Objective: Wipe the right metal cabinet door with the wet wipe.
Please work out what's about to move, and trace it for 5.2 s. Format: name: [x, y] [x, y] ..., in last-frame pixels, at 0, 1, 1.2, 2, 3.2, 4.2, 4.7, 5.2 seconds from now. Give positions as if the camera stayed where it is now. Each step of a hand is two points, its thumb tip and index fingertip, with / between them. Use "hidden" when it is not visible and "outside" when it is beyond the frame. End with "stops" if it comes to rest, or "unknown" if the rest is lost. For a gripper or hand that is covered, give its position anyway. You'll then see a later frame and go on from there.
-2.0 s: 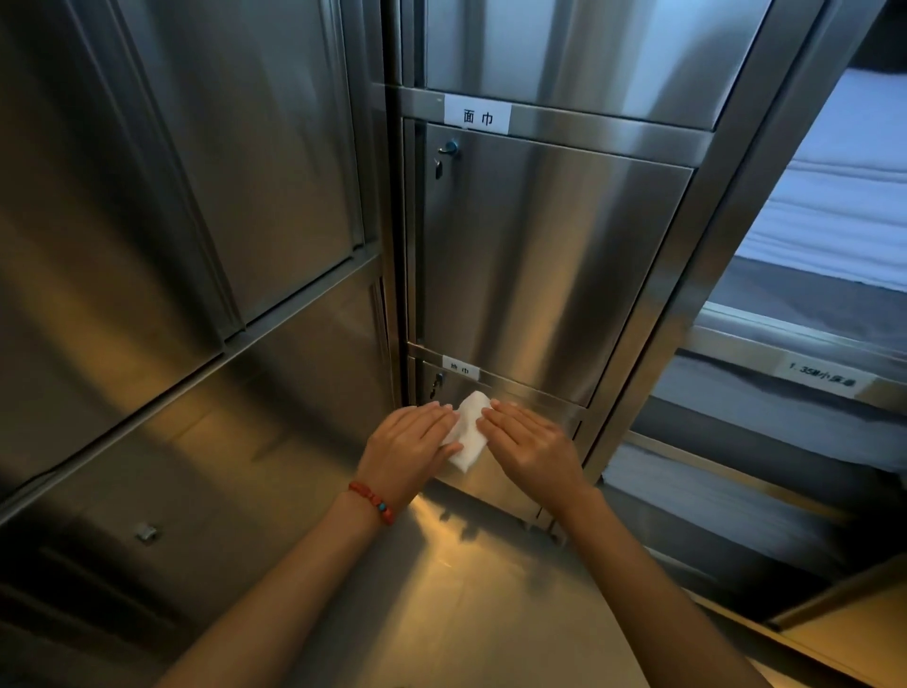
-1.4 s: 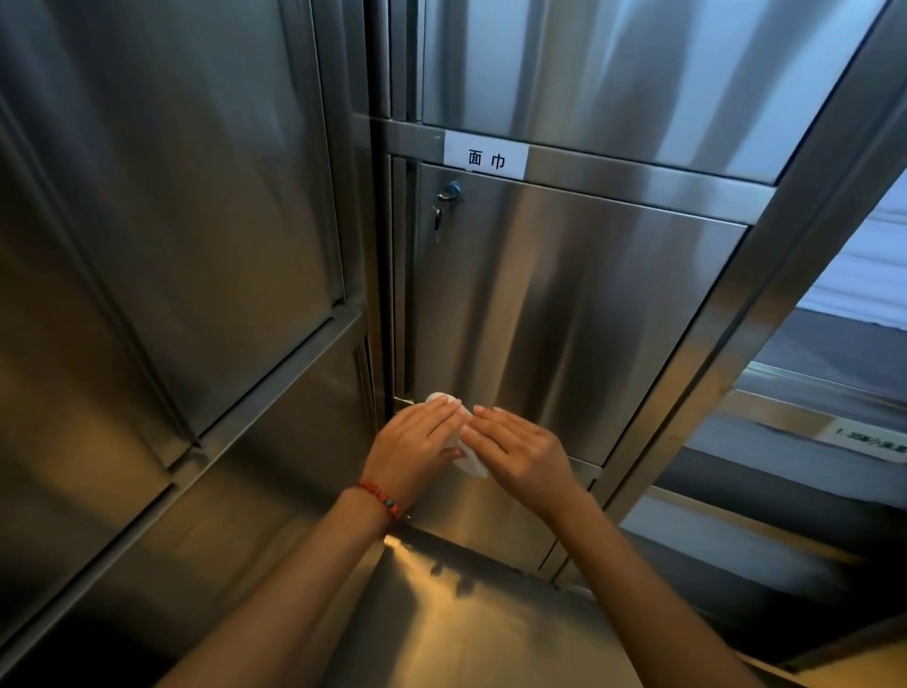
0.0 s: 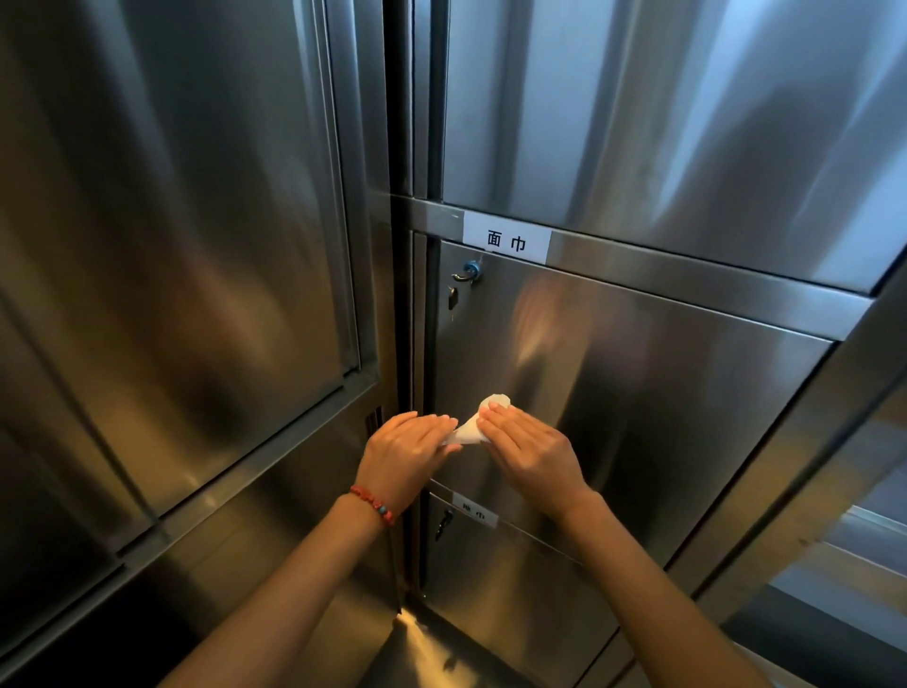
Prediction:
white wet wipe: [476, 423] [461, 356] [464, 333] [460, 210] [433, 48] outside outside outside
left hand: [452, 456]/[452, 426] [452, 372]/[450, 331] [452, 334]/[448, 300] [454, 236]/[449, 195] [419, 69]/[415, 26] outside [426, 12]/outside [427, 50]/outside
right hand: [483, 453]/[480, 420] [460, 364]/[465, 331] [457, 346]/[462, 305] [462, 212]/[464, 191] [452, 36]/[457, 2] outside outside outside

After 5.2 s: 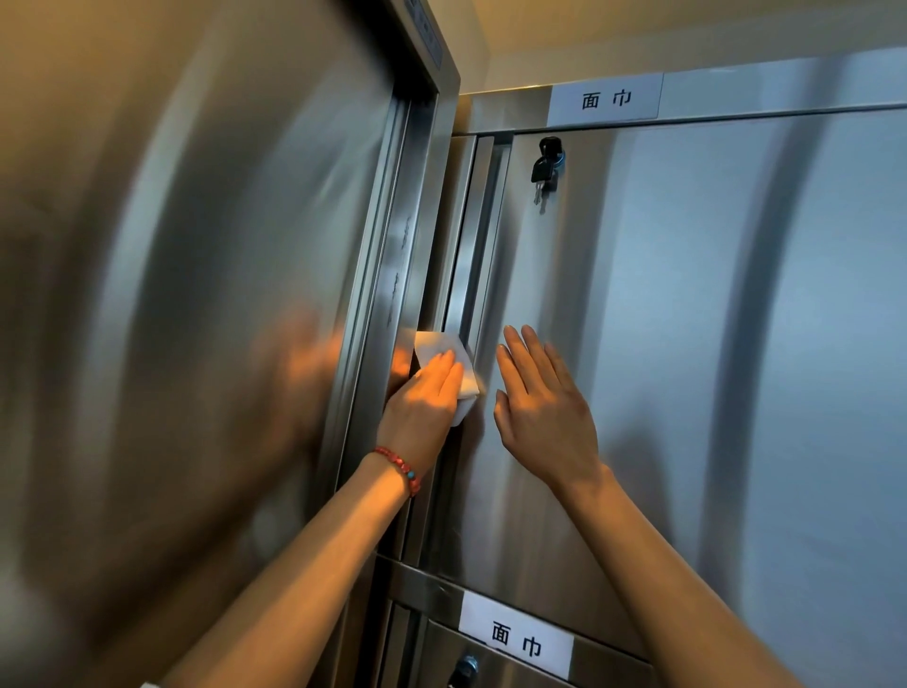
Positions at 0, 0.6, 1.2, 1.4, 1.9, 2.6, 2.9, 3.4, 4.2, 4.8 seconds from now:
white wet wipe: [451, 369] [447, 364] [447, 353] [447, 350] [446, 350] [447, 338] [446, 346] [446, 339] [450, 320] [451, 315]
left hand: [437, 426]/[449, 375] [452, 400]/[457, 363] [441, 407]/[457, 368] [440, 404]/[459, 361] [443, 397]/[458, 355] [444, 383]/[463, 344] [440, 396]/[460, 353] [445, 387]/[464, 346] [447, 373]/[466, 329] [452, 360]/[467, 320]

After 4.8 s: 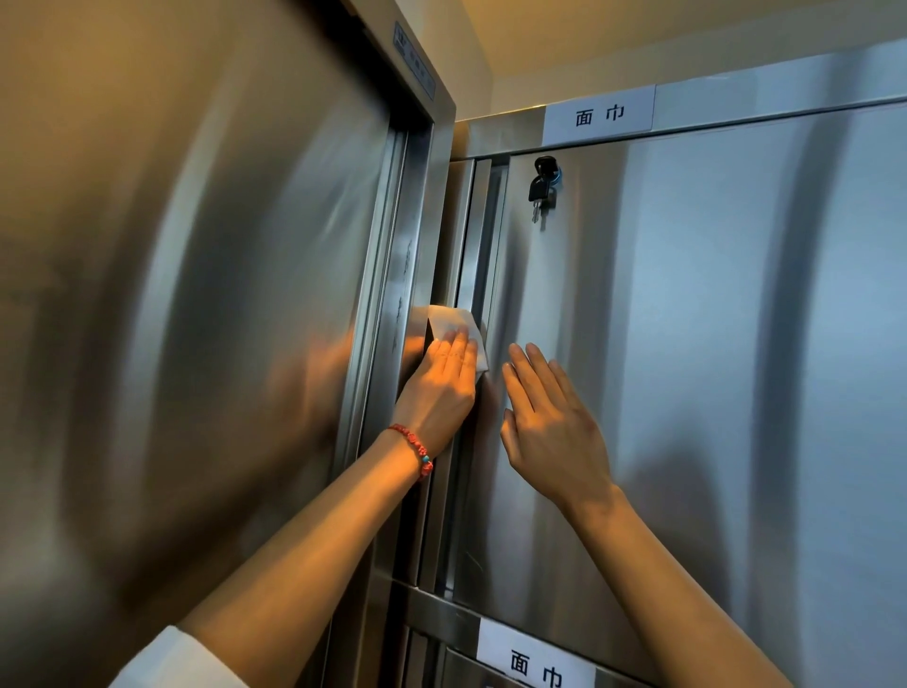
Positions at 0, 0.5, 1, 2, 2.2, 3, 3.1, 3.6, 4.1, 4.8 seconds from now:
white wet wipe: [456, 335] [458, 324] [458, 325] [460, 319] [459, 317] [460, 315] [460, 313] [461, 313] [462, 300] [463, 292]
left hand: [459, 380]/[473, 340] [459, 362]/[472, 319] [466, 362]/[480, 327] [462, 356]/[475, 314] [459, 348]/[474, 306] [461, 347]/[477, 304] [463, 347]/[477, 303] [462, 344]/[477, 301] [467, 331]/[481, 291] [464, 325]/[478, 280]

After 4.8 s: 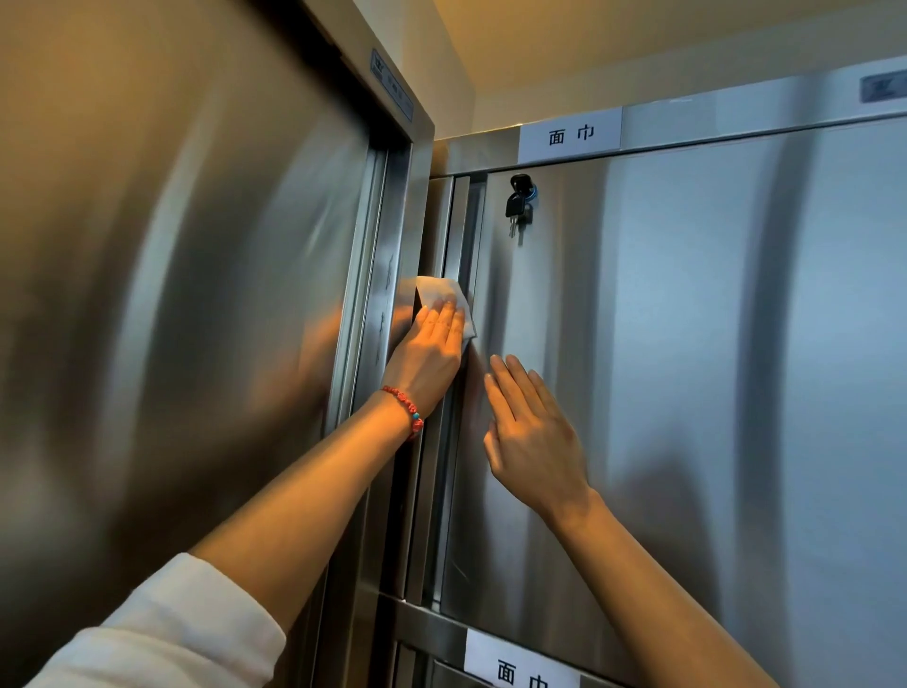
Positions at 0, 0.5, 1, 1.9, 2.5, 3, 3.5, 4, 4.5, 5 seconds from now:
white wet wipe: [445, 305] [445, 303] [447, 285] [447, 282] [448, 281] [451, 255] [452, 250] [454, 245] stops
left hand: [446, 337]/[460, 293] [451, 335]/[461, 291] [453, 316]/[461, 271] [457, 309]/[465, 266] [454, 312]/[467, 266] [456, 284]/[469, 237] [457, 279]/[470, 234] [458, 272]/[470, 228] stops
right hand: [489, 426]/[494, 377] [494, 372]/[504, 324] stops

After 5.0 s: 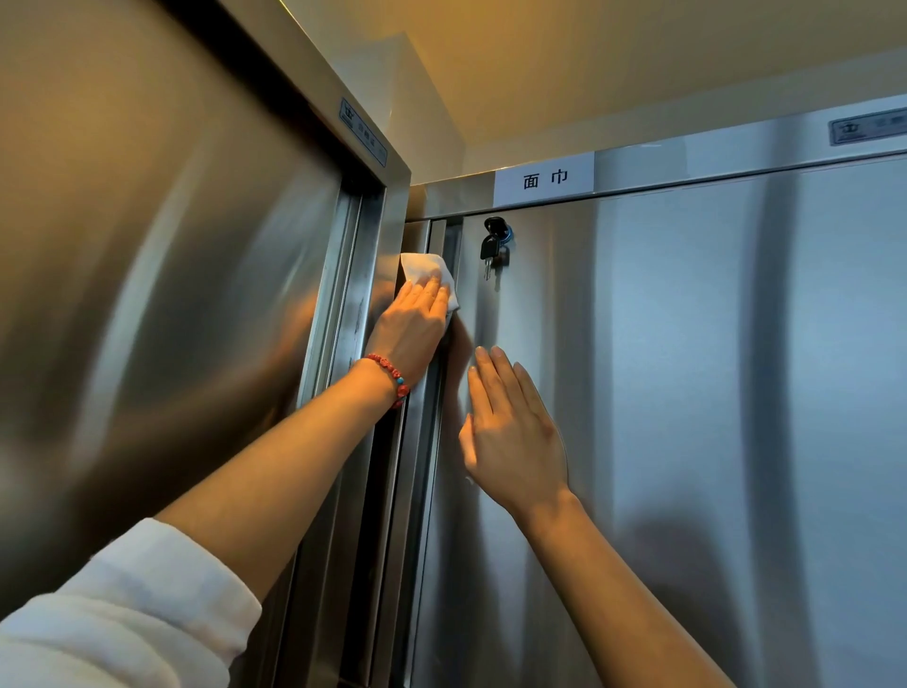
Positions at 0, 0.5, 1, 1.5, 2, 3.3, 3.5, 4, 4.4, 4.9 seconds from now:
white wet wipe: [429, 279] [431, 271] [430, 266] [432, 251] [434, 240] [428, 281] [428, 294] [422, 330] [419, 361] [420, 347]
left hand: [433, 308]/[447, 264] [433, 301]/[448, 256] [433, 292]/[447, 249] [436, 280]/[451, 236] [437, 270]/[451, 229] [433, 313]/[446, 270] [431, 328]/[445, 284] [426, 363]/[438, 318] [424, 395]/[434, 348] [424, 374]/[436, 332]

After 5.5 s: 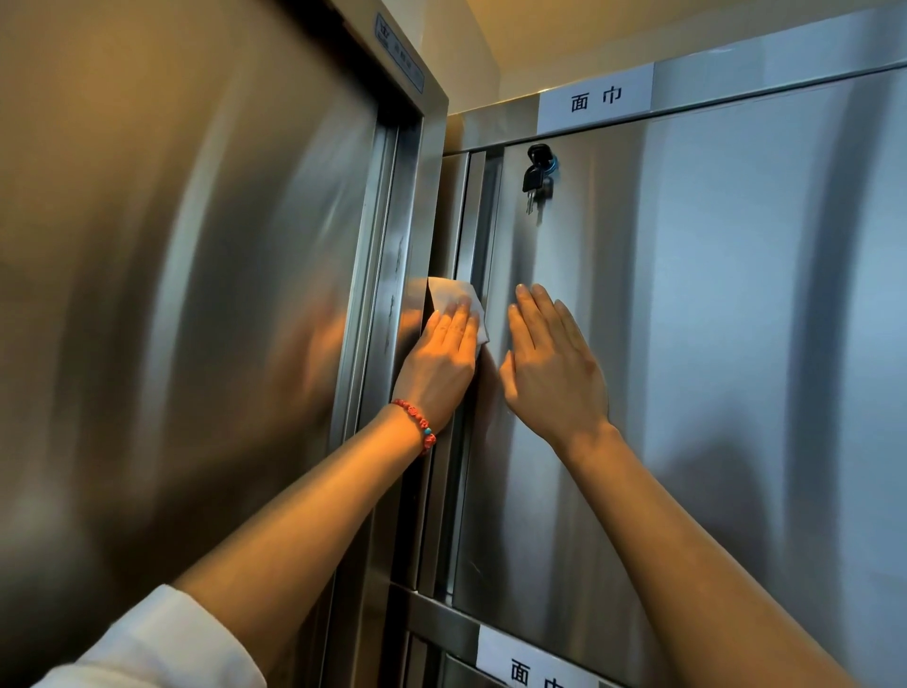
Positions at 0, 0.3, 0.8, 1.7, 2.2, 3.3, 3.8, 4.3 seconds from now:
white wet wipe: [458, 308] [455, 331] [449, 369] [447, 392] [448, 387] [448, 372] [447, 384] [446, 390]
left hand: [460, 341]/[474, 295] [457, 384]/[473, 343] [457, 422]/[470, 381] [434, 448]/[454, 403] [438, 444]/[458, 401] [446, 422]/[461, 383] [448, 426]/[465, 396] [447, 435]/[460, 399]

